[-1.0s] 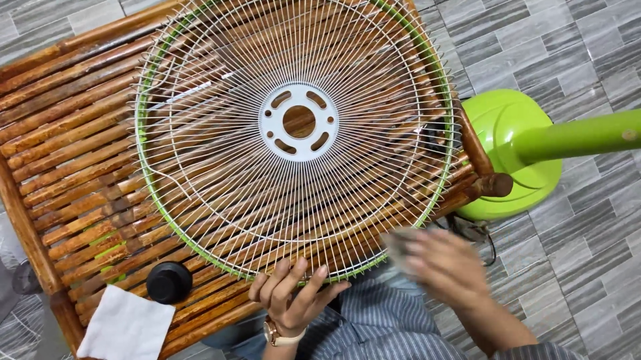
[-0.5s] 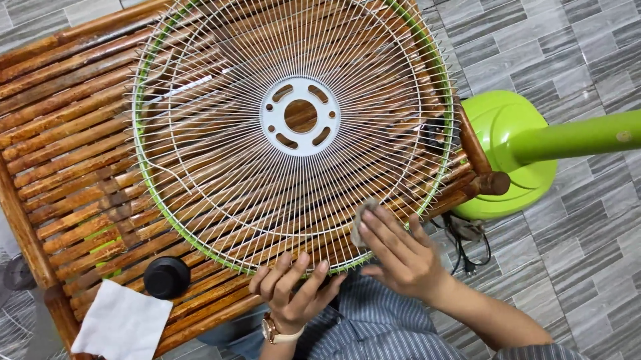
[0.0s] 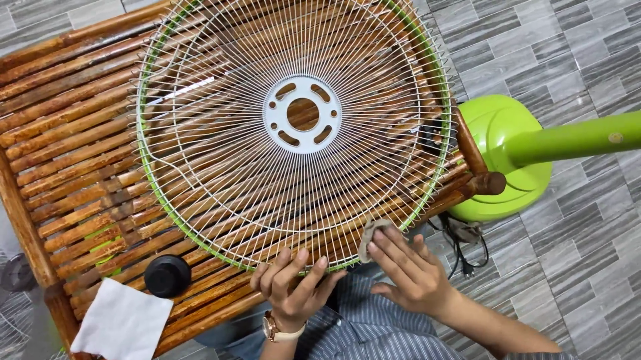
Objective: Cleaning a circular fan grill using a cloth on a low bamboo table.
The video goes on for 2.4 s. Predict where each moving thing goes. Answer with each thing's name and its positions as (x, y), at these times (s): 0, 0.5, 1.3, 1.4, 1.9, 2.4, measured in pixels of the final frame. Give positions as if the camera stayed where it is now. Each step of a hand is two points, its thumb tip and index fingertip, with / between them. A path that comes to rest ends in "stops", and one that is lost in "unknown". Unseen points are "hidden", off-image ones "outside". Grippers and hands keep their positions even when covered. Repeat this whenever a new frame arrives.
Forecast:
small dirty grey cloth: (375, 239) (354, 213) (355, 222) (360, 241) (368, 241) (331, 254)
left hand: (345, 272)/(323, 256) (343, 270)/(324, 255) (344, 272)/(323, 257) (343, 268)/(323, 256) (347, 271)/(324, 257) (339, 266)/(303, 271)
right hand: (368, 283)/(372, 246) (338, 279)/(347, 224) (331, 306)/(340, 238) (337, 320)/(348, 256) (388, 256)/(390, 256) (338, 306)/(336, 273)

